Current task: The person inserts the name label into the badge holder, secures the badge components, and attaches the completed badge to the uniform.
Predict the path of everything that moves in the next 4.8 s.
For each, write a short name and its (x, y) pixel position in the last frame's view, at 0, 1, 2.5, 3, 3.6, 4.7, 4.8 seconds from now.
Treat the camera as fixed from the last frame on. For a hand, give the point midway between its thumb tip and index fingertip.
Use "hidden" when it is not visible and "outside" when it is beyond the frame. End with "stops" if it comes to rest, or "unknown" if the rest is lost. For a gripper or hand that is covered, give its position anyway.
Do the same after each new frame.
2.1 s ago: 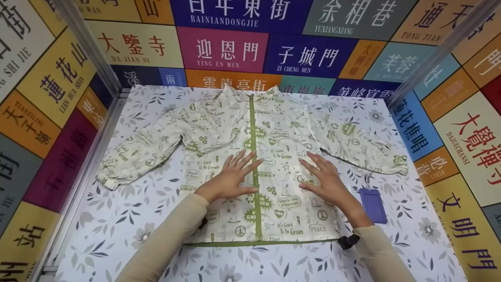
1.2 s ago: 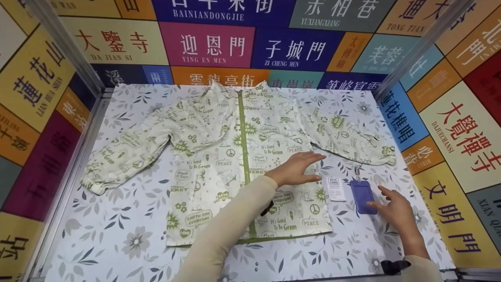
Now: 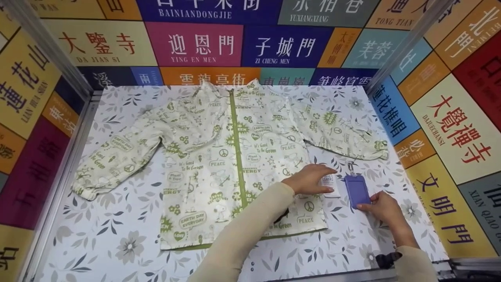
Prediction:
purple badge holder: (358, 192) (359, 189) (282, 161) (252, 164) (244, 166) (236, 169) (237, 169)
metal badge clip: (351, 168) (349, 166) (275, 136) (246, 137) (240, 139) (238, 144) (240, 144)
left hand: (339, 177) (337, 173) (277, 142) (248, 145) (242, 147) stops
right hand: (369, 201) (375, 194) (299, 169) (268, 171) (261, 173) (257, 156) (254, 149)

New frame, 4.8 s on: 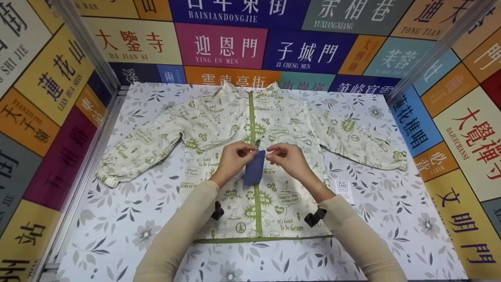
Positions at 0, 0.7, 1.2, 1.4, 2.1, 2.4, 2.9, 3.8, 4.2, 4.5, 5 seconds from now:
purple badge holder: (254, 168) (253, 168) (254, 162) (254, 160) (251, 161) (250, 161) (252, 161) (253, 159) (253, 159) (251, 159) (253, 154)
left hand: (262, 147) (262, 148) (263, 146) (263, 145) (264, 143) (263, 142) (261, 140) (261, 139) (261, 139) (259, 138) (256, 139)
right hand: (271, 150) (262, 143) (266, 145) (266, 144) (266, 141) (265, 141) (265, 140) stops

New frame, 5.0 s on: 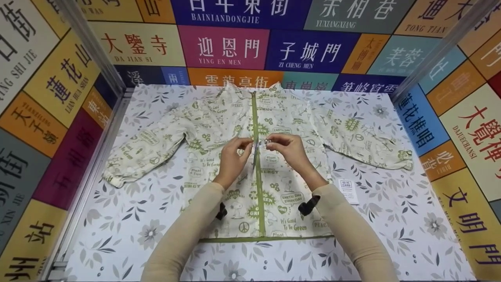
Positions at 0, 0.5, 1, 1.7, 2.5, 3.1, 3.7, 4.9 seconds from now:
purple badge holder: (255, 154) (254, 154) (250, 156) (253, 155) (251, 152) (249, 156) (247, 156) (246, 161)
metal badge clip: (267, 142) (268, 141) (266, 141) (268, 141) (278, 143) (277, 149) (278, 152) (277, 157)
left hand: (258, 139) (257, 144) (257, 157) (260, 156) (247, 154) (244, 156) (242, 155) (241, 160)
right hand: (271, 138) (272, 138) (269, 138) (272, 137) (281, 139) (280, 145) (281, 149) (280, 153)

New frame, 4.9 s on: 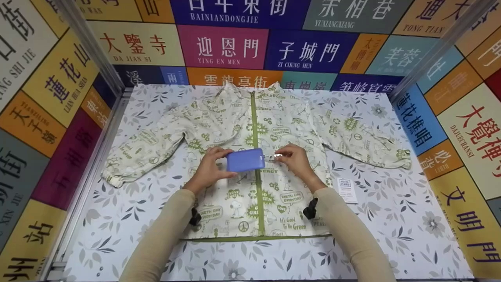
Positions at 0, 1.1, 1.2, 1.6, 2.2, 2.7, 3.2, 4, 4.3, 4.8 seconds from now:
purple badge holder: (246, 161) (246, 163) (246, 163) (247, 164) (248, 163) (251, 165) (253, 169) stops
left hand: (240, 159) (242, 162) (242, 162) (242, 162) (243, 162) (245, 163) (247, 164) stops
right hand: (279, 152) (281, 155) (281, 155) (281, 152) (271, 152) (267, 162) (268, 167) stops

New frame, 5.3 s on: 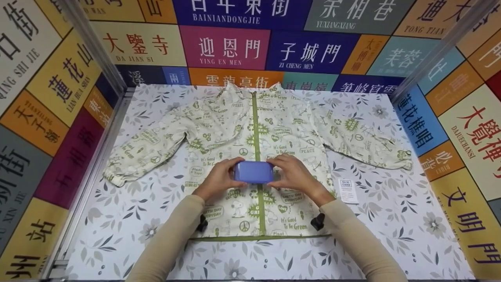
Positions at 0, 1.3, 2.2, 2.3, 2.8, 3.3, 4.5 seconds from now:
purple badge back cover: hidden (259, 170) (261, 173) (261, 173) (262, 173) (263, 173) (269, 172)
right hand: (272, 170) (274, 169) (275, 171) (275, 171) (277, 171) (277, 171) (285, 170)

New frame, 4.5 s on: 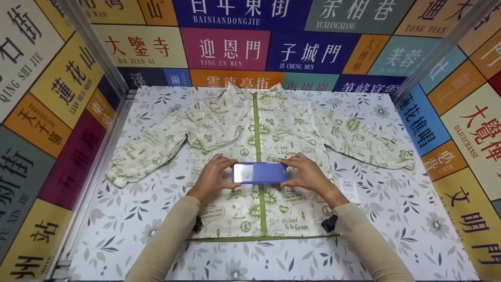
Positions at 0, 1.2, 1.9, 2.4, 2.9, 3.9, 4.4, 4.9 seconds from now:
purple badge back cover: (270, 172) (279, 177) stops
right hand: (286, 170) (293, 175) (293, 175) (294, 171) (314, 167) (346, 176) (349, 177) (352, 179)

